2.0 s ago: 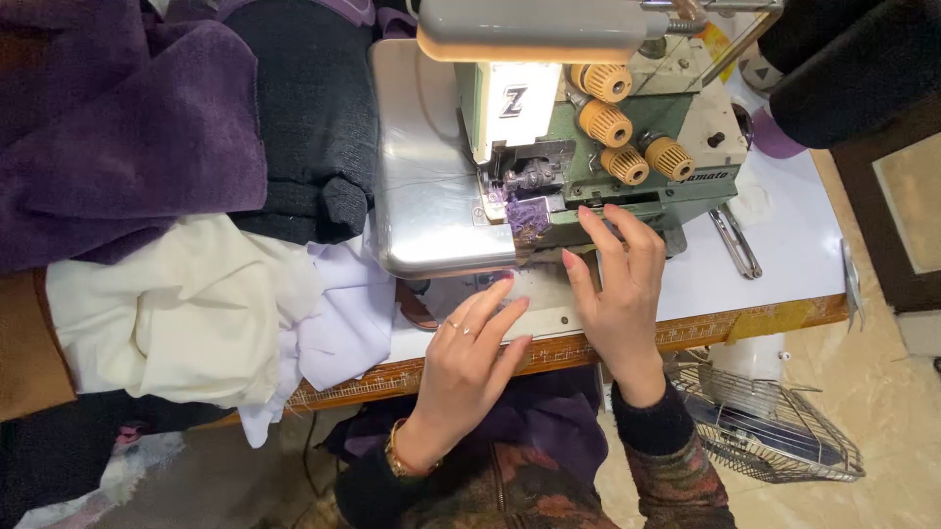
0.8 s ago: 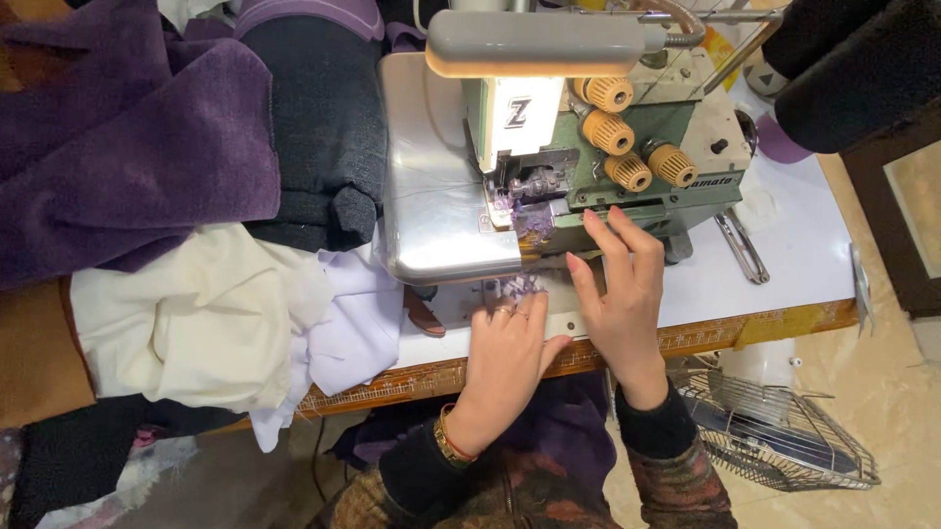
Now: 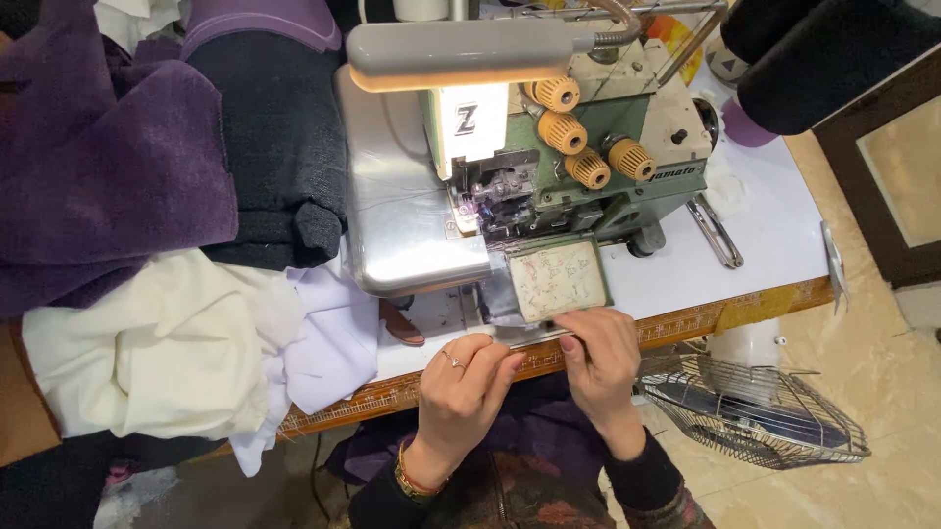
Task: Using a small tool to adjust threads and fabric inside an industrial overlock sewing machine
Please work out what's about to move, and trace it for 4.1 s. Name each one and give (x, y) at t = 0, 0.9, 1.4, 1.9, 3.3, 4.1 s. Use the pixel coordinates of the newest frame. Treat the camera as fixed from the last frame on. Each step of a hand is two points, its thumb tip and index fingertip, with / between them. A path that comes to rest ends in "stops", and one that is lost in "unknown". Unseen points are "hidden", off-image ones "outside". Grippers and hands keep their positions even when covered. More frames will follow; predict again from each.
metal tweezers: (834, 264) (834, 264) (834, 264) (834, 264) (569, 316) hidden
hinged green machine cover: (547, 282) (530, 272) stops
left hand: (517, 354)/(505, 354) (532, 370)/(525, 362) (528, 367)/(521, 361) (504, 373)/(502, 365) (523, 343)/(523, 324) (532, 354)/(530, 333)
right hand: (564, 341)/(556, 320) (558, 258)/(541, 231) (562, 262)/(549, 247) (674, 233)/(674, 224) (575, 312)/(574, 307) (741, 319)/(714, 319)

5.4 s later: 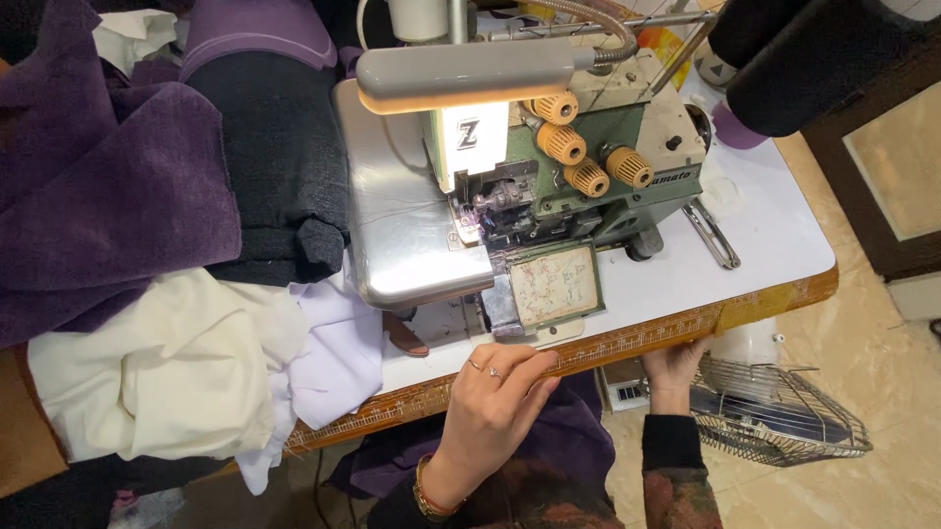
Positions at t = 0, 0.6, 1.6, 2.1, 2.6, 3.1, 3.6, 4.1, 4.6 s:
metal tweezers: hidden (624, 406) (592, 298) (573, 294) (606, 310) (629, 307) (531, 352) (518, 342) (506, 332)
thin dark thread: hidden hidden hidden hidden (542, 262) (546, 286) (519, 344) (495, 349) (487, 338)
left hand: (554, 374)/(549, 356) (512, 354)/(505, 336) (511, 349)/(503, 330) (518, 310)/(505, 288) (528, 297)/(552, 255) (539, 290)/(539, 291) (508, 344)/(500, 313) (495, 346)/(497, 329) (477, 362)/(471, 337)
right hand: (713, 332)/(683, 289) (637, 381)/(605, 417) (588, 303)/(592, 301) (555, 289)/(552, 287) (608, 306)/(616, 309) (657, 298)/(616, 288) (536, 364)/(531, 357) (516, 429)/(499, 403) (510, 339)/(505, 308)

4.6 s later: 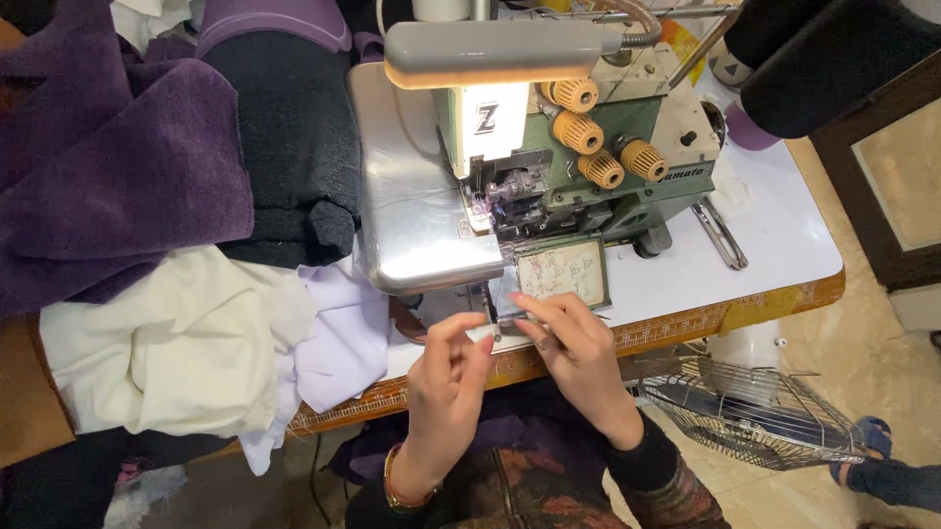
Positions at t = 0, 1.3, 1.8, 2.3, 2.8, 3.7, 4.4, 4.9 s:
metal tweezers: (515, 319) (515, 331) (538, 430) (593, 322) (583, 319) (564, 314) (588, 337) hidden
thin dark thread: (497, 323) (500, 331) (556, 371) (552, 298) (550, 288) (559, 289) (530, 285) (545, 300)
left hand: (487, 346)/(481, 322) (484, 342)/(486, 346) (538, 390)/(566, 370) (547, 305)/(553, 296) (536, 286)/(532, 308) (539, 287)/(541, 316) (524, 279)/(533, 313) (540, 294)/(526, 332)
right hand: (518, 326)/(515, 294) (516, 322)/(511, 312) (528, 398)/(531, 391) (555, 300)/(555, 299) (564, 280)/(554, 314) (601, 269)/(566, 316) (538, 309)/(542, 285) (550, 300)/(548, 315)

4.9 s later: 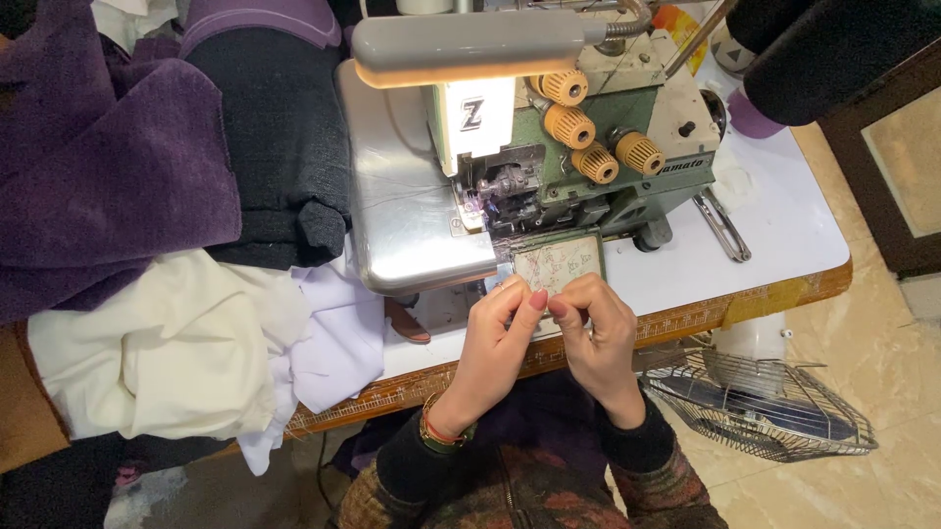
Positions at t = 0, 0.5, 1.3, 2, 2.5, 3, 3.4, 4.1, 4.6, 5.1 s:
metal tweezers: hidden hidden (609, 300) (589, 300) (610, 324) (601, 347) (595, 348) (623, 322) (603, 252) (602, 243)
thin dark thread: (547, 295) (555, 304) (513, 275) (516, 278) (528, 287) (537, 288) (525, 293) (538, 275) (537, 235) (535, 234)
left hand: (541, 290)/(527, 328) (544, 296)/(545, 328) (504, 276)/(500, 303) (512, 274)/(508, 301) (525, 295)/(525, 283) (528, 297)/(528, 288) (506, 289)/(519, 283) (521, 290)/(531, 276) (554, 313)/(546, 283) (559, 324)/(560, 299)
right hand: (551, 295)/(550, 310) (574, 295)/(564, 325) (595, 308)/(609, 298) (573, 304)/(576, 287) (586, 311)/(586, 311) (590, 339)/(590, 332) (585, 352)/(592, 348) (614, 319)/(605, 320) (595, 251)/(593, 253) (600, 244)/(597, 243)

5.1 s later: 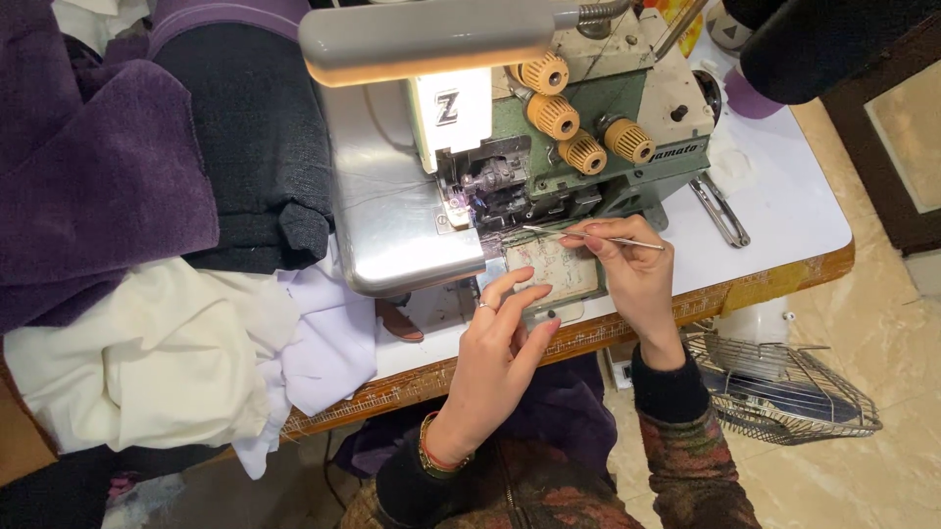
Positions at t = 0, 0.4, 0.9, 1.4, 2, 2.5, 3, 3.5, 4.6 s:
metal tweezers: (593, 237) (590, 232) (586, 232) (587, 235) (581, 245) stops
left hand: (549, 322)/(550, 296) (553, 325)/(553, 297) (557, 329)/(558, 301) (559, 331)/(559, 303) stops
right hand: (590, 238)/(588, 237) (585, 233)/(584, 234) (582, 234)/(583, 231) (584, 240)/(583, 233) (575, 245)/(571, 240) (576, 248)/(568, 244) (577, 250)/(571, 248) (578, 249)/(569, 247) (575, 257)/(574, 252)

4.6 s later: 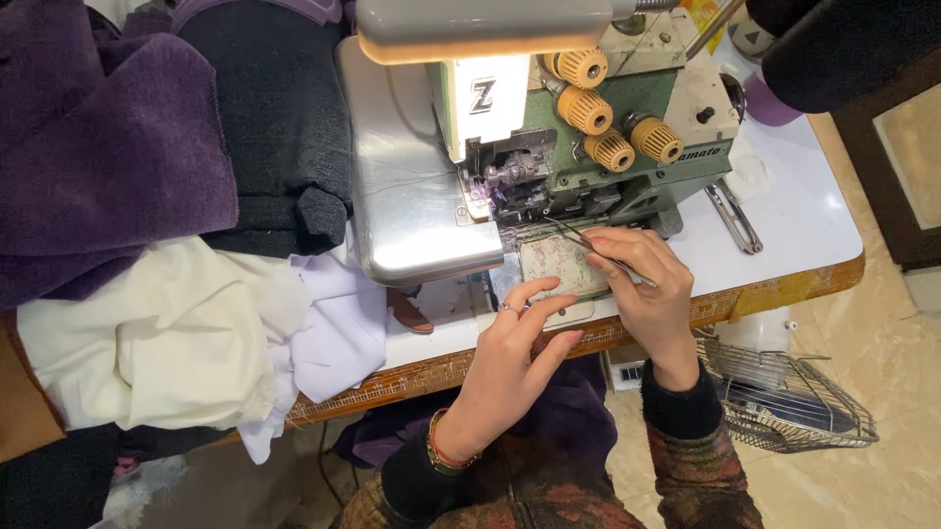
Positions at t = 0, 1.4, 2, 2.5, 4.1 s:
metal tweezers: (594, 248) hidden hidden (650, 286) outside
thin dark thread: (544, 219) hidden (556, 287) (551, 273) (550, 271)
black thread cone with purple base: (848, 50) (848, 50) (848, 50) (848, 50) (898, 59)
left hand: (573, 334)/(575, 305) (572, 383)/(580, 376) (542, 295)/(546, 303) (525, 274)/(530, 281) (519, 277)/(524, 280)
right hand: (592, 254)/(591, 249) (574, 306)/(552, 292) (669, 277)/(626, 267) (646, 292)/(643, 282) outside/(919, 159)

